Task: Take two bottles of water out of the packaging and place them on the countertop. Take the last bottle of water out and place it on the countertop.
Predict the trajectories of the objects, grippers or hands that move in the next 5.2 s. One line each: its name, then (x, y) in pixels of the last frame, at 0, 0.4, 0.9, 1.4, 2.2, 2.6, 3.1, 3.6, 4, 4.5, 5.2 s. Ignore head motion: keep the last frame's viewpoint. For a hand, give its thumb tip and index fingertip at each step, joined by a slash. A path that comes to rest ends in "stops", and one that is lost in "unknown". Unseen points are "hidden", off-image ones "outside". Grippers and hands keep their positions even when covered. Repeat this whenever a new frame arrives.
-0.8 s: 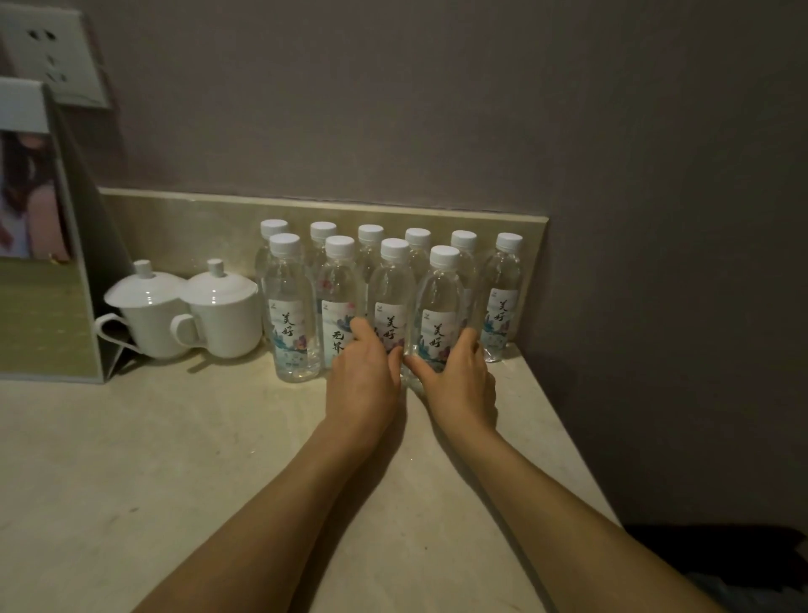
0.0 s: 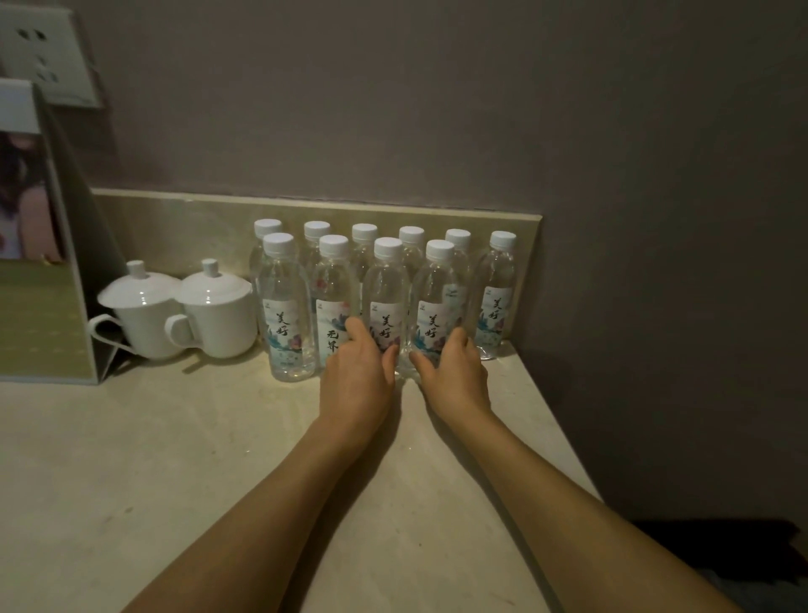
left hand: (394, 340)/(370, 334) (395, 340)/(369, 334) (397, 341)/(370, 335) (395, 341)/(370, 335) (505, 343)/(492, 371) outside/(786, 457) outside outside outside outside outside
right hand: (414, 349)/(449, 330) (413, 349)/(449, 328) (415, 349)/(447, 335) (413, 351)/(449, 332) (539, 346)/(541, 361) outside outside outside outside outside outside

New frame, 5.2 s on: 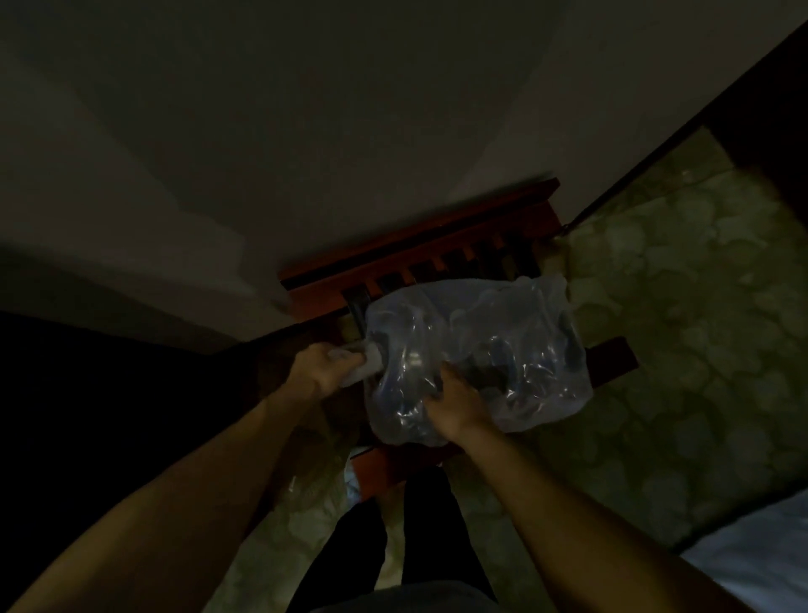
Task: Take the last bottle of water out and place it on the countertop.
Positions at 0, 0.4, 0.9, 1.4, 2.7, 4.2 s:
clear water bottle with white cap: (360, 361) (292, 347) (64, 201) hidden hidden hidden
clear plastic bottle packaging: (475, 358) (466, 374) (431, 446) (431, 446) hidden hidden
left hand: (359, 355)/(346, 362) (299, 327)/(285, 357) outside/(72, 262) unknown
right hand: (424, 393)/(435, 358) (389, 374)/(397, 377) (65, 229)/(67, 281) unknown

